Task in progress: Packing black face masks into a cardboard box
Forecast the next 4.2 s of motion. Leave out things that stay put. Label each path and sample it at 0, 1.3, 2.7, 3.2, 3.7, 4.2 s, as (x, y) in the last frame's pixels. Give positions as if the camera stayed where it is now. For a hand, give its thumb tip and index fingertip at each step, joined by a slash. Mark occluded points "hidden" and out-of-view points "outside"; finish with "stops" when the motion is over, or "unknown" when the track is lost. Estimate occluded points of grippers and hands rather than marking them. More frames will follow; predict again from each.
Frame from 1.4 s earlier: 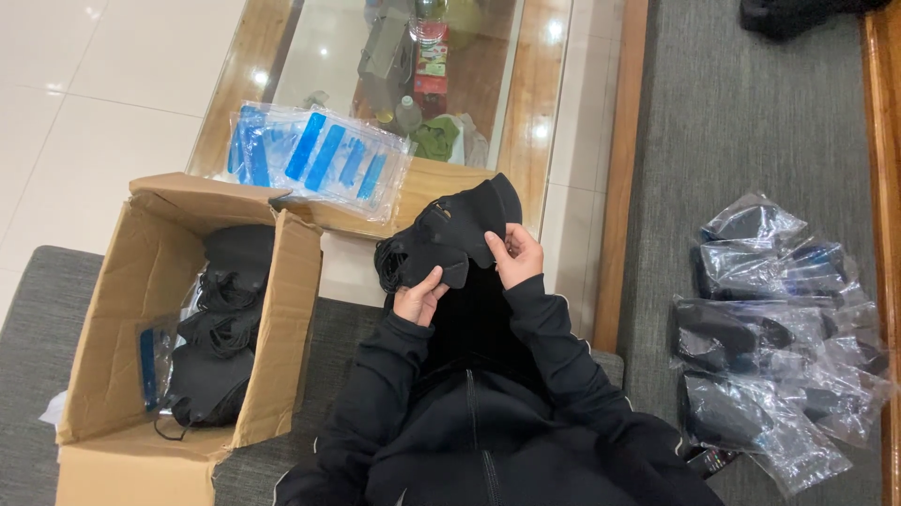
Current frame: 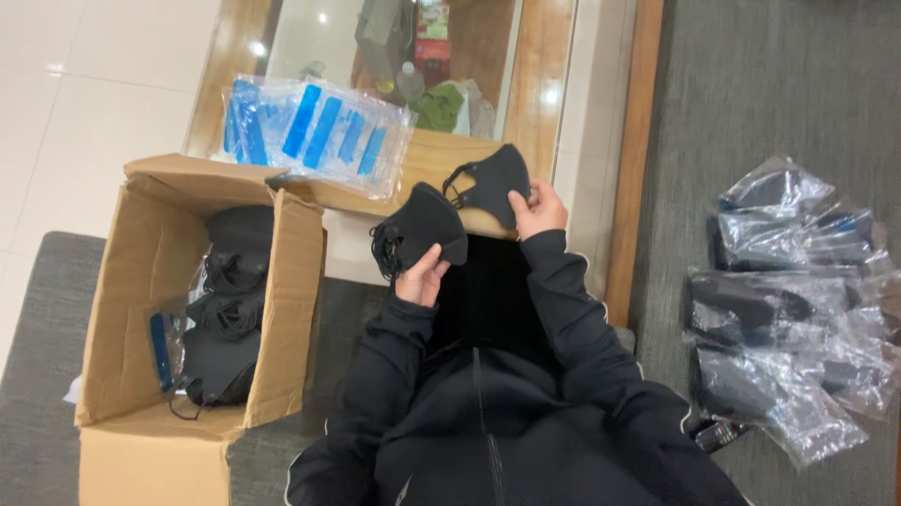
stack of black face masks: (421, 232) (439, 220) (429, 231) stops
left hand: (434, 243)/(436, 227) (459, 258)/(453, 236) (449, 238)/(433, 246) (452, 244)/(443, 234) stops
right hand: (512, 195)/(527, 184) (457, 242)/(474, 197) (456, 245)/(465, 214) stops

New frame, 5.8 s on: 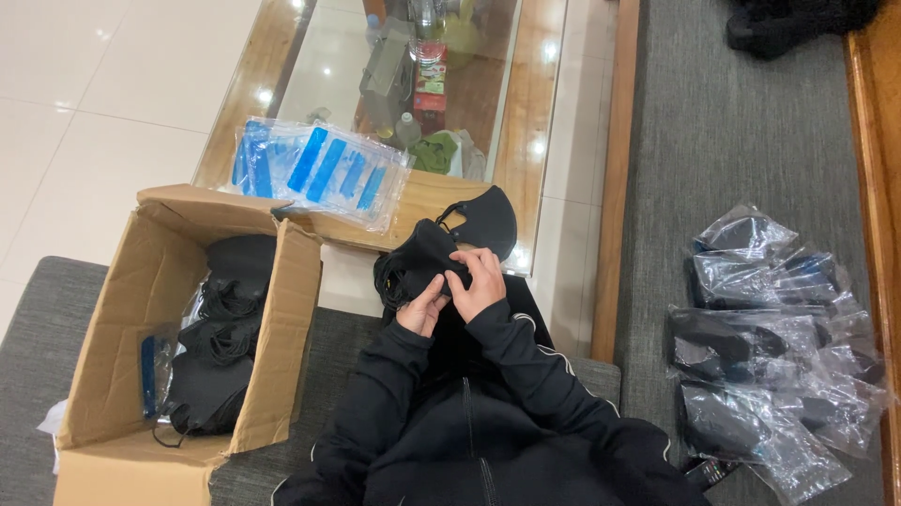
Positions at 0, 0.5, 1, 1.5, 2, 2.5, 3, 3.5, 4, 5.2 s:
black face mask: hidden (429, 252) (430, 245) (485, 218) (482, 219) (488, 221) (488, 221) (488, 221) (488, 221) hidden
black face mask: hidden hidden hidden hidden hidden hidden hidden hidden (433, 256) (483, 218)
right hand: (447, 272)/(451, 258) (444, 280)/(458, 254) (453, 270)/(456, 262) (501, 236)/(508, 229) (495, 236)/(512, 216) (446, 272)/(459, 235) (454, 272)/(460, 240) (456, 274)/(462, 243) (458, 271)/(460, 262) (501, 235)/(507, 230)

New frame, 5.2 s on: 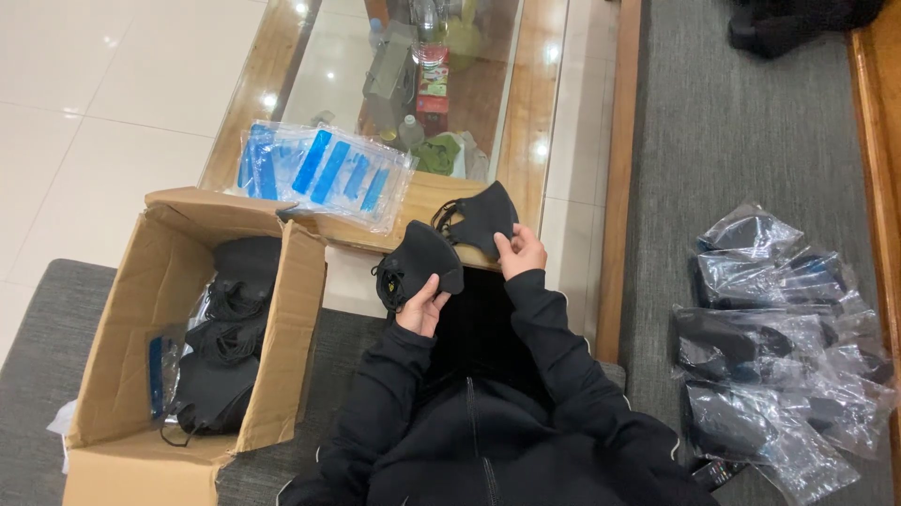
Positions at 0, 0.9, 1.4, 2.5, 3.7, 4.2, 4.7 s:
black face mask: hidden hidden hidden hidden (434, 261) (465, 236) (489, 215)
right hand: (501, 235)/(507, 230) (497, 239)/(511, 222) (498, 239)/(512, 219) (452, 274)/(462, 240) (456, 274)/(457, 267) (487, 242)/(493, 236) (504, 237)/(508, 231)

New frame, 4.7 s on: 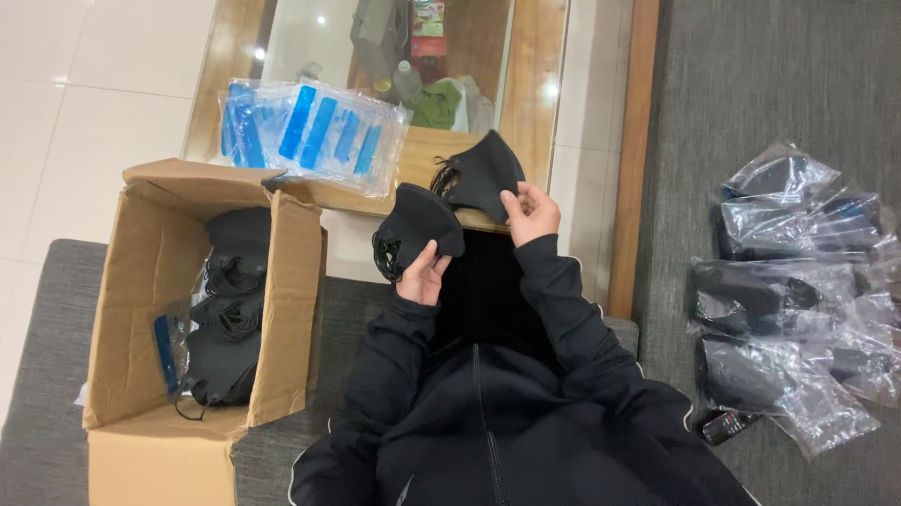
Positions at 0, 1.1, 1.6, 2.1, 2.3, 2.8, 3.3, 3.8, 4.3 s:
stack of black face masks: (418, 229) (422, 231) (422, 231) (420, 231) (423, 231) (420, 235) (420, 235) (423, 249) (420, 230)
black face mask: hidden hidden hidden hidden (429, 227) (427, 227) (427, 226) (457, 204) (485, 178)
left hand: (426, 235)/(433, 228) (441, 237)/(452, 232) (437, 233)/(442, 226) (434, 231)/(442, 225) (436, 229)/(445, 229) (446, 243)/(435, 228) (451, 245)/(437, 227) (443, 241)/(441, 230) (439, 242)/(437, 229)
right hand: (505, 192)/(509, 186) (461, 225)/(460, 204) (457, 238)/(458, 206) (458, 239)/(455, 215) (451, 241)/(456, 230) (449, 241)/(456, 233) (457, 242)/(456, 233) (483, 216)/(491, 208) (509, 198)/(518, 188)

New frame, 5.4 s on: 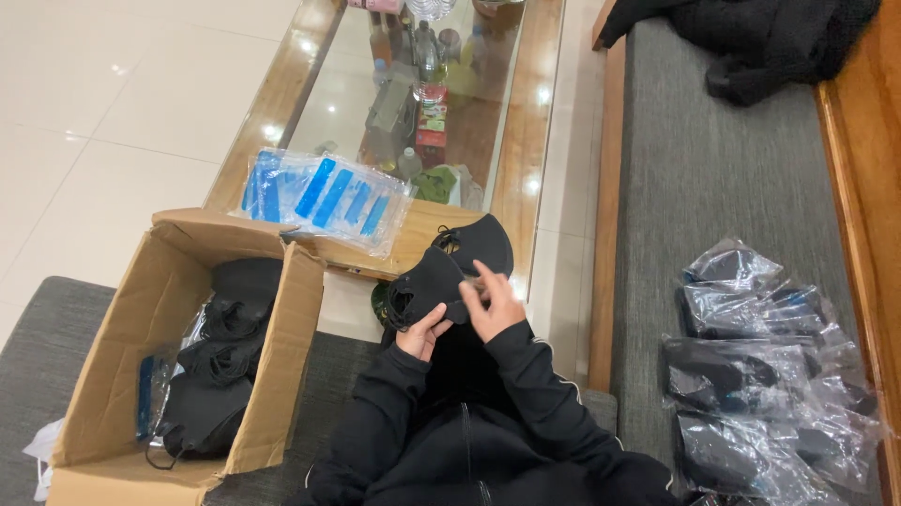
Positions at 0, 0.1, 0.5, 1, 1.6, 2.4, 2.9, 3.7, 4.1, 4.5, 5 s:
black face mask: hidden hidden hidden hidden hidden hidden (437, 290) (434, 273) (475, 246) (484, 244) (486, 245)
right hand: (462, 287)/(473, 264) (453, 298)/(467, 266) (460, 301)/(468, 267) (458, 299)/(463, 270) (454, 281)/(462, 249) (457, 272)/(455, 252) (452, 286)/(460, 276) (457, 298)/(453, 294) (493, 271)/(494, 265) (497, 269)/(512, 252) (489, 271)/(503, 244)

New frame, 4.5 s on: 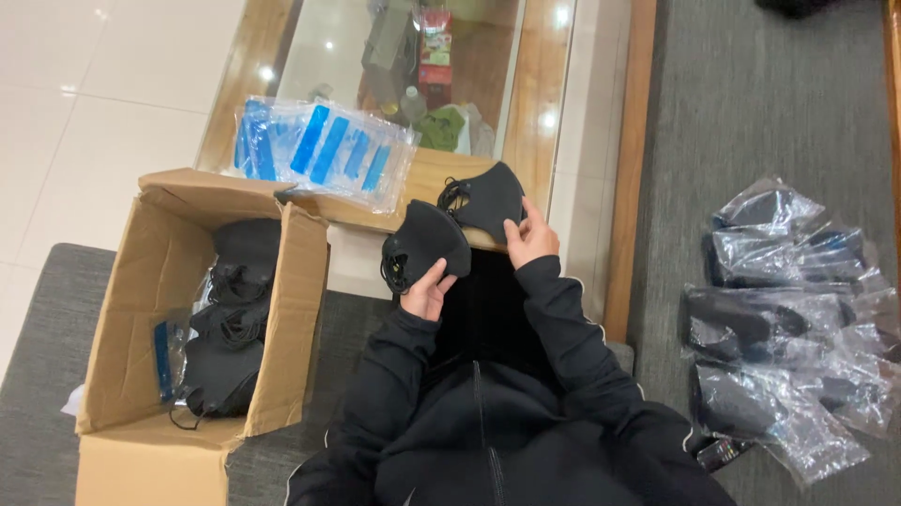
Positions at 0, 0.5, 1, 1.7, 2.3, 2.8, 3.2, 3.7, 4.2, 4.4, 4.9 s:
black face mask: hidden hidden hidden hidden (442, 243) (440, 240) (441, 236) (464, 216) (491, 200) stops
left hand: (438, 254)/(448, 248) (451, 261)/(446, 249) (453, 257)/(453, 248) (459, 260)/(455, 255) (454, 255)/(448, 249) (452, 256)/(446, 245) (450, 255)/(443, 241) (433, 246)/(444, 246) (436, 251)/(449, 246) (435, 251)/(451, 251) (428, 257)/(435, 250)
right hand: (508, 222)/(524, 202) (498, 226)/(514, 195) (463, 250)/(471, 214) (467, 254)/(471, 226) (460, 258)/(468, 249) (462, 258)/(464, 250) (456, 266)/(449, 257) (491, 233)/(496, 223) (509, 223)/(519, 209) (508, 224)/(523, 202) (471, 235)/(472, 203)

